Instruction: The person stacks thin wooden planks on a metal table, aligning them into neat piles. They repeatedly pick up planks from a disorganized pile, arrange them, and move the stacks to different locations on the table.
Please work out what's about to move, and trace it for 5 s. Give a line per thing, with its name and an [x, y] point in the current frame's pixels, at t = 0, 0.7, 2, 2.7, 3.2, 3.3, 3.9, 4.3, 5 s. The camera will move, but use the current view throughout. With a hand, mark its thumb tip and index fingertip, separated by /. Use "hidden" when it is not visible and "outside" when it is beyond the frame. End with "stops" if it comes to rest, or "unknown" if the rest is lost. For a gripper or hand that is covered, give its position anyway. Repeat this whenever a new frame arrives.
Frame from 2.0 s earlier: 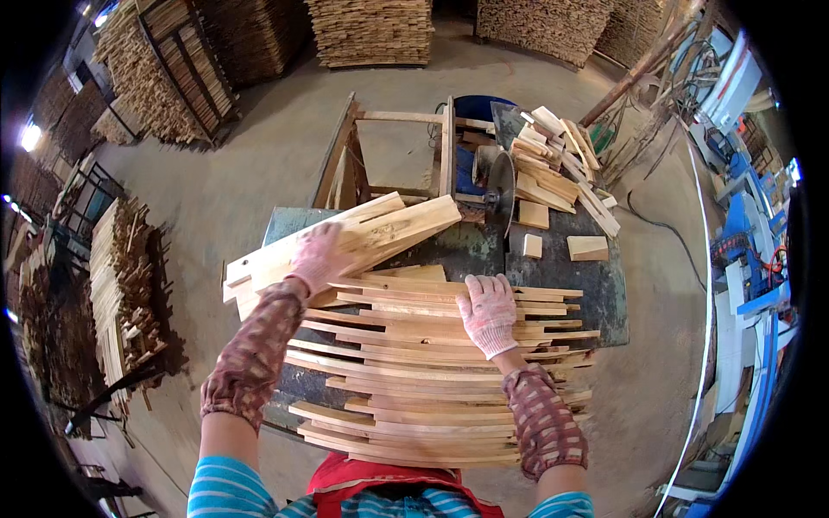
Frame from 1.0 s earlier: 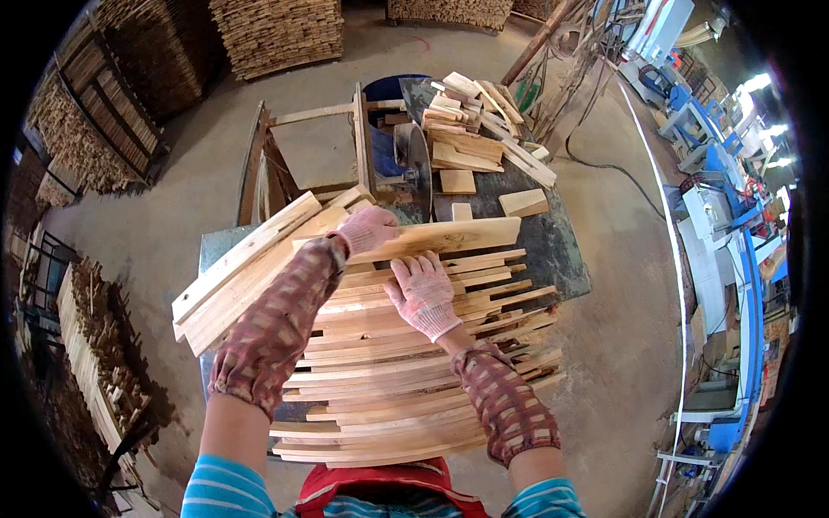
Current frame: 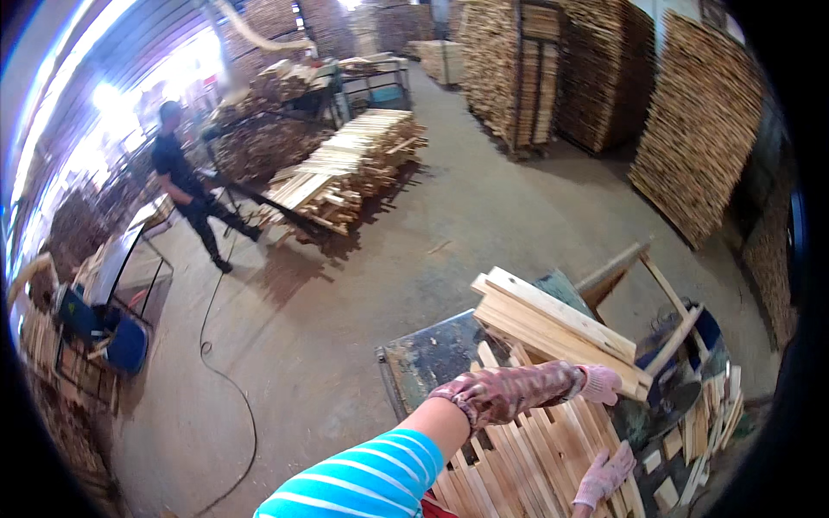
tan wooden plank: [560, 343] [560, 343] [570, 338] [617, 403] [616, 419] [616, 424] [606, 424] stops
pale plank with dark knots: [563, 312] [563, 312] [563, 312] [563, 312] [563, 312] [563, 312] [563, 312] [561, 293] [565, 289]
left hand: [610, 401]/[608, 395] [402, 360]/[406, 355] [534, 333]/[554, 307] [609, 397]/[625, 388] [610, 417]/[617, 408] [610, 417]/[614, 409] [594, 372]/[618, 376] [602, 358]/[623, 361] [550, 298]/[550, 266]
right hand: [610, 445]/[630, 439] [618, 429]/[626, 434] [608, 433]/[619, 438] [605, 431]/[616, 437] [612, 432]/[622, 434] stops

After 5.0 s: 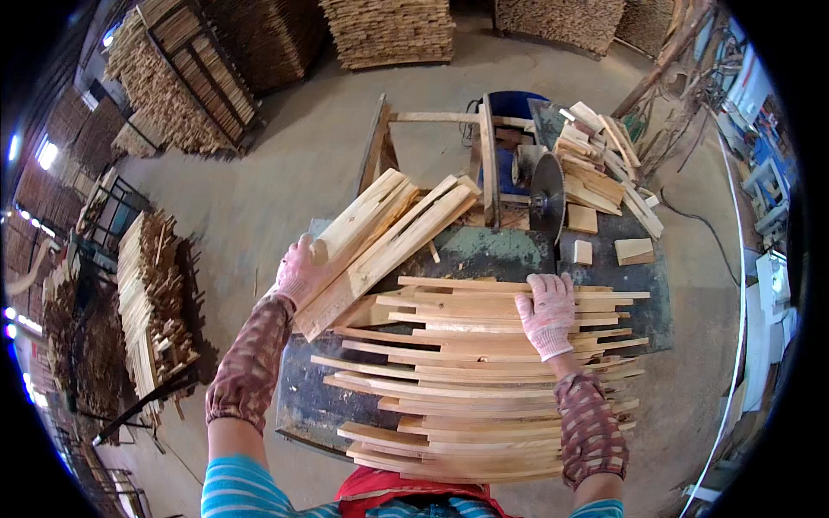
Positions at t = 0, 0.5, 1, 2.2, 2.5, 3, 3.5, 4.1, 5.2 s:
pale plank with dark knots: [347, 233] [491, 251] [510, 282] [502, 279] [502, 279] [502, 279] [502, 279] hidden hidden
bark-edged wooden plank: [373, 233] [373, 233] [373, 233] [338, 243] [359, 226] [505, 253] [535, 261] [518, 262] [526, 271]
left hand: [334, 263]/[308, 237] [465, 272]/[476, 238] [487, 285]/[490, 273] [305, 277]/[297, 265] [320, 259]/[320, 253] [452, 255]/[449, 244] [497, 269]/[491, 258] [481, 256]/[491, 257] [362, 304]/[336, 280]

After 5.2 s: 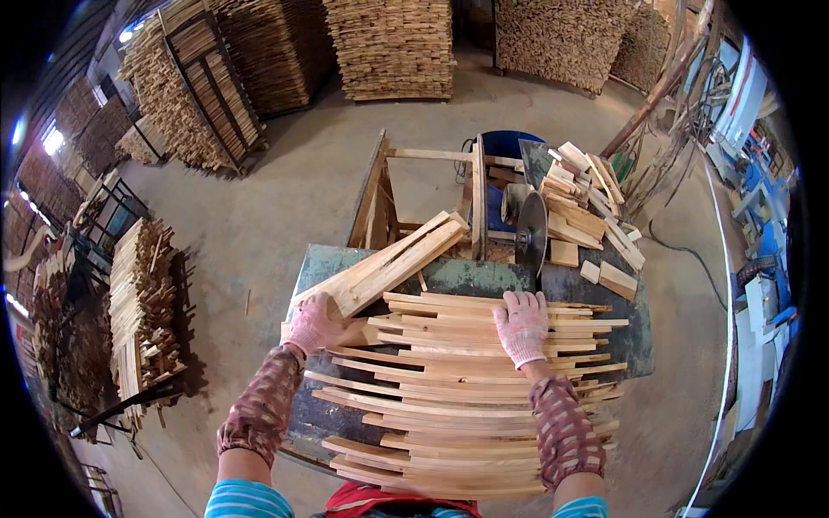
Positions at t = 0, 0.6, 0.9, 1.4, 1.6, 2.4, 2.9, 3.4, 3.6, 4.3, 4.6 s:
split wooden plank: [378, 272] [498, 270] [514, 285] [517, 298] [517, 298] [517, 298] [517, 298] hidden hidden hidden hidden
wide plank with brown stain: hidden [388, 266] [388, 266] [385, 267] [382, 267] [388, 258] [472, 268] [482, 292] stops
smooth yellowish plank: hidden hidden [310, 326] [310, 326] [310, 326] [310, 326] [310, 326] [310, 326] [386, 257] [366, 240] [388, 236]
left hand: [353, 325]/[329, 302] [452, 272]/[442, 253] [491, 285]/[481, 279] [369, 297]/[351, 269] [358, 321]/[339, 283] [347, 280]/[380, 292] [433, 271]/[445, 256] [440, 289]/[448, 278] [401, 259]/[394, 249] [337, 255]/[357, 269] [359, 257]/[381, 272]
right hand: [499, 307]/[508, 296] [497, 307]/[510, 295] [496, 309]/[518, 283] [494, 310]/[512, 289] [496, 309]/[512, 289] [493, 309]/[511, 289] [492, 305]/[515, 290] [495, 297]/[514, 276] [492, 296]/[506, 288] stops

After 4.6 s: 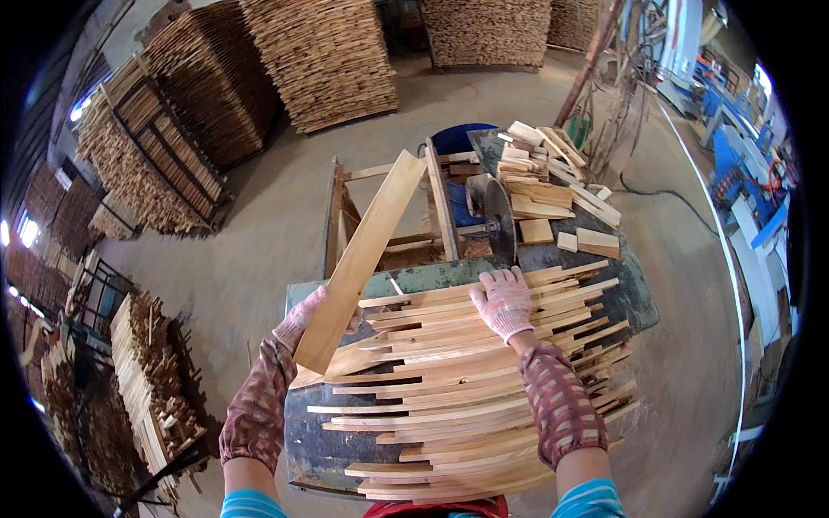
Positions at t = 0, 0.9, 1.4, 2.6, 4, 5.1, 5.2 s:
smooth yellowish plank: [359, 259] [436, 272] [452, 279] [447, 284] hidden hidden hidden
wide light-brown plank: [347, 363] [347, 363] [347, 363] [263, 342] [474, 255] [492, 274] [485, 278]
left hand: [330, 287]/[357, 296] [394, 282]/[402, 267] [402, 290]/[409, 276] [221, 398]/[207, 382] [394, 268]/[381, 259] [407, 283]/[402, 275] [402, 274]/[395, 270]
right hand: [475, 289]/[486, 281] [473, 288]/[484, 280] [474, 287]/[488, 260] [475, 282]/[493, 275] [466, 280]/[482, 274] [469, 280]/[481, 272] [471, 286]/[482, 279]

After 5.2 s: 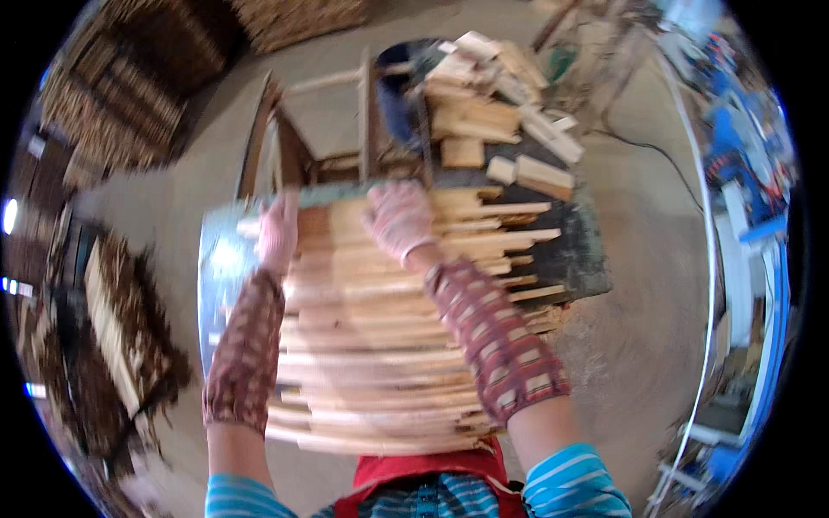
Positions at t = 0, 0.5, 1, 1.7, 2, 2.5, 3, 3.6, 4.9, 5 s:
pile of wood offcuts: [490, 93] [490, 93] [490, 93] [490, 93] [490, 93] [490, 93] [490, 93] [490, 93] [452, 36] [442, 34]
left hand: [294, 197]/[293, 193] [352, 214]/[342, 198] [344, 207]/[336, 203] [337, 206]/[331, 204] [334, 208]/[326, 209] [332, 203]/[325, 196] [322, 207]/[305, 196] [505, 186]/[489, 146] [452, 54]/[421, 53] [469, 57]/[441, 48]
right hand: [368, 212]/[385, 205] [368, 213]/[383, 204] [318, 429]/[296, 382] [608, 234]/[600, 225] [590, 268]/[581, 262] [552, 353]/[549, 359] [527, 407]/[521, 405] [589, 224]/[602, 198] [488, 42]/[480, 28] [485, 37]/[478, 25]

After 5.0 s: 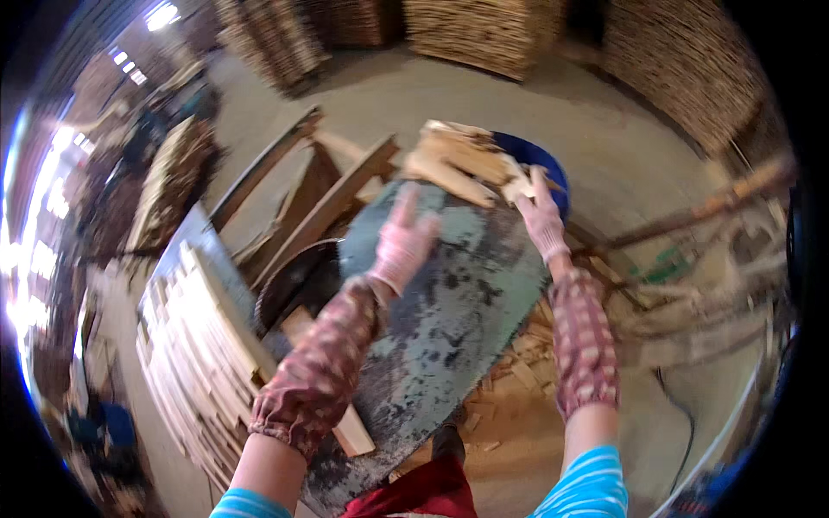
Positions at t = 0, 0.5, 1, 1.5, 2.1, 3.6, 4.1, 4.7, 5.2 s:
pile of wood offcuts: [464, 162] [440, 182] stops
small pale wood block: [313, 375] [313, 375] [299, 353] [354, 300] stops
rectangular wood block: [352, 431] [337, 423] [335, 409] [337, 379] stops
square tan wood block: [298, 325] [298, 325] [298, 315] [304, 301] stops
left hand: [439, 222]/[417, 189] [350, 478]/[347, 462] [349, 506]/[348, 494] outside [157, 365]/[149, 348] [227, 287]/[232, 277] [231, 285]/[234, 275] [225, 282]/[232, 270] [216, 280]/[224, 269]
right hand: [519, 197]/[535, 172] [354, 429]/[339, 396] [322, 387]/[302, 362] [499, 371]/[524, 354] [446, 464]/[450, 463] [347, 517]/[356, 514] [191, 435]/[198, 436] [173, 389]/[185, 390] [190, 388]/[205, 385]

